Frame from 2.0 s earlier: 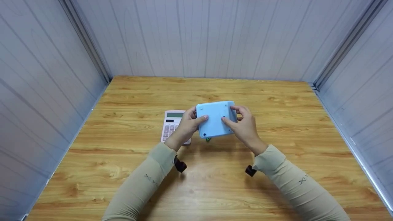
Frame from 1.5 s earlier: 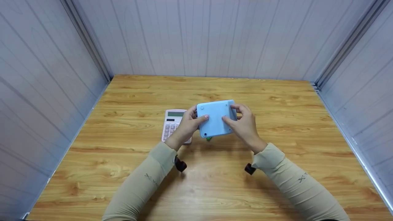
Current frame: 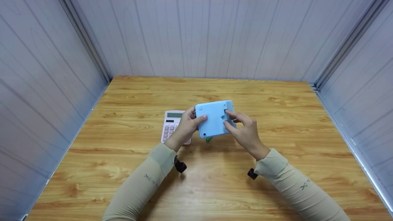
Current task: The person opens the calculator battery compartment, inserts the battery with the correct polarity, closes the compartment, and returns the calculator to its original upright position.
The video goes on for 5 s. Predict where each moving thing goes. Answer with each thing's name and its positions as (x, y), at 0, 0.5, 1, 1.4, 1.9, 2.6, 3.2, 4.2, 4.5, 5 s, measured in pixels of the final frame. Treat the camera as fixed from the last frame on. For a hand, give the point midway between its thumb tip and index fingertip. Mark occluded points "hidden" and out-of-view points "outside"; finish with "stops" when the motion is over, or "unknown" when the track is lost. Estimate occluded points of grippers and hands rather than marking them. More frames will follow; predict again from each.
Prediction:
light blue calculator: (216, 118) (215, 119) (215, 119) (214, 118) (214, 118) (214, 119) (214, 119) (211, 118) (209, 117) (202, 116)
small light blue battery cover: (228, 117) (231, 116) (240, 113) (247, 113) (253, 114) (257, 121) (259, 128) (262, 131) stops
left hand: (205, 109) (205, 109) (204, 109) (203, 109) (203, 109) (203, 110) (203, 110) (200, 108) (197, 108) (190, 107)
right hand: (222, 116) (225, 113) (234, 110) (241, 109) (248, 112) (253, 119) (255, 126) (257, 126) (254, 124) (243, 125)

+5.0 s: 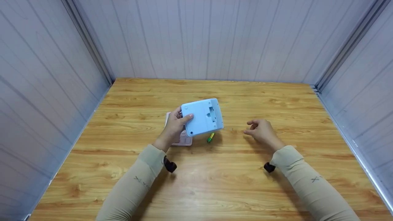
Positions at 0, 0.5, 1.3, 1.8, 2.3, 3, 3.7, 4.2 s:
light blue calculator: (202, 117) (190, 116) (181, 116) (179, 116) (180, 116) (183, 116) (193, 117) (196, 118)
green and yellow battery: (211, 138) (211, 138) (211, 138) (210, 138) (210, 140) (217, 126) (226, 120) (231, 116)
left hand: (190, 108) (179, 108) (169, 108) (166, 108) (167, 109) (171, 109) (181, 109) (185, 110)
right hand: (243, 126) (231, 129) (213, 135) (210, 138) (209, 139) (215, 126) (224, 121) (226, 116)

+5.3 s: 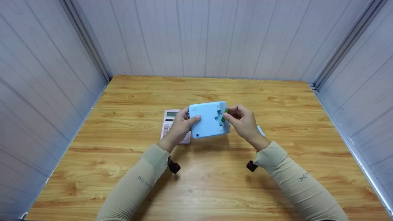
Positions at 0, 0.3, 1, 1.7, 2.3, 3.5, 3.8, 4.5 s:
green and yellow battery: (224, 116) (223, 118) (223, 121) stops
right hand: (222, 112) (221, 112) (222, 114) (223, 113) (223, 115) (243, 111) (248, 113) (257, 120)

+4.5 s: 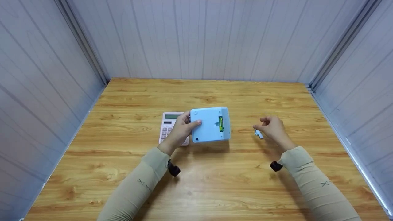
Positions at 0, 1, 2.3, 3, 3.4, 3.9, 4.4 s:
small light blue battery cover: (259, 133) (258, 132) (254, 125) (249, 118) (243, 119) (233, 122) (226, 122)
right hand: (254, 121) (254, 132) (250, 127) (244, 119) (239, 119) (229, 121) (222, 122)

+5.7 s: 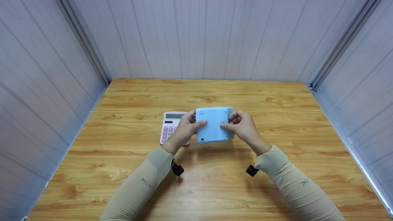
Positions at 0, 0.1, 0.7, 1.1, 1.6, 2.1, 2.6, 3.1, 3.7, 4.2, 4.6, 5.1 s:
light blue calculator: (215, 124) (215, 124) (213, 123) (214, 124) (215, 127) (217, 125) (217, 120) (217, 119) (216, 120) (220, 121) (224, 121) (226, 120)
left hand: (205, 114) (205, 114) (202, 113) (203, 114) (207, 117) (213, 121) (212, 120) (216, 125) (221, 132) (220, 133) (215, 125) (210, 125)
right hand: (223, 122) (223, 121) (225, 116) (225, 118) (226, 122) (226, 121) (224, 120) (224, 118) (227, 117) (230, 118) (234, 118) (237, 115)

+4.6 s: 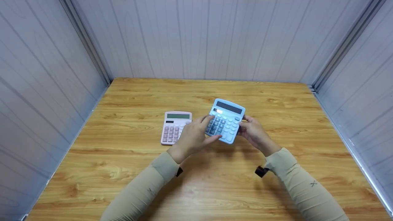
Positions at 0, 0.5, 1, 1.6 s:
left hand: (216, 125) (210, 125) (211, 131) (207, 140)

